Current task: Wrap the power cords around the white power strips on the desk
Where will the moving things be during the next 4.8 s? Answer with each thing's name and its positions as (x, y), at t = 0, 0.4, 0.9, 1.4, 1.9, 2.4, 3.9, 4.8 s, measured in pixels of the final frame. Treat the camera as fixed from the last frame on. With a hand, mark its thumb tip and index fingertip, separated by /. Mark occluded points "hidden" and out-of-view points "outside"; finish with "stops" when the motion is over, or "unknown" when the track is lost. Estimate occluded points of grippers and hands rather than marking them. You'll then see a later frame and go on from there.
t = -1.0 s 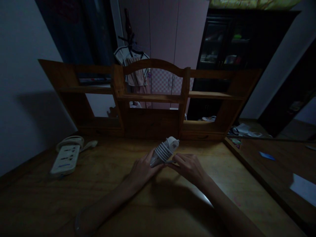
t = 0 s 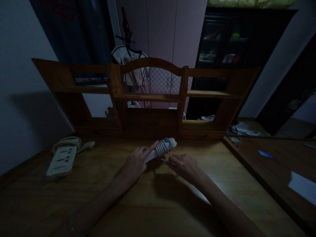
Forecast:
white and blue power strip with gray cord: (159, 150) (151, 147) (172, 174) (177, 195) (154, 149) (154, 153) (157, 154) (161, 161)
left hand: (143, 161)/(156, 143) (136, 159)/(149, 140) (158, 169)/(169, 160) (158, 180)/(172, 181) (158, 160)/(157, 155) (158, 159)/(159, 161) (148, 151)/(162, 160) (155, 160)/(152, 144)
right hand: (168, 163)/(171, 163) (173, 159)/(177, 160) (176, 164)/(181, 158) (175, 170)/(175, 167) (170, 154)/(166, 157) (165, 162)/(164, 154) (169, 157)/(169, 143) (172, 159)/(169, 143)

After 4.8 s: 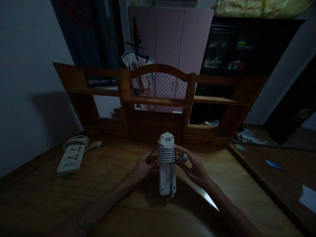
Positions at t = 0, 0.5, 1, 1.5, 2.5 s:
left hand: (161, 163)/(158, 146) (157, 166)/(157, 153) (157, 165)/(155, 158) (158, 162)/(155, 155) (162, 167)/(159, 154)
right hand: (178, 163)/(176, 147) (178, 166)/(173, 151) (178, 165)/(176, 148) (176, 160)/(173, 146) (170, 163)/(175, 151)

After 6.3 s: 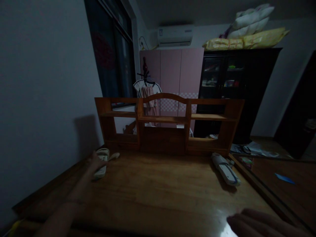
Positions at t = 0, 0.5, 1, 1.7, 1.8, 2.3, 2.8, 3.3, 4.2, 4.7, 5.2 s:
off-white power strip with cream cord: hidden (110, 156) (160, 153) (177, 177) (178, 180) (176, 173) (175, 171) (167, 160) (172, 164) (174, 167) (176, 167)

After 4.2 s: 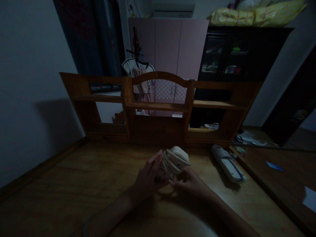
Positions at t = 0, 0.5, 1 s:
off-white power strip with cream cord: (169, 167) (172, 172) (175, 172)
left hand: (167, 177)/(162, 156) (168, 186)/(165, 163) (172, 187)/(173, 164)
right hand: (176, 183)/(176, 172) (180, 178)/(178, 172) (184, 172)/(180, 165)

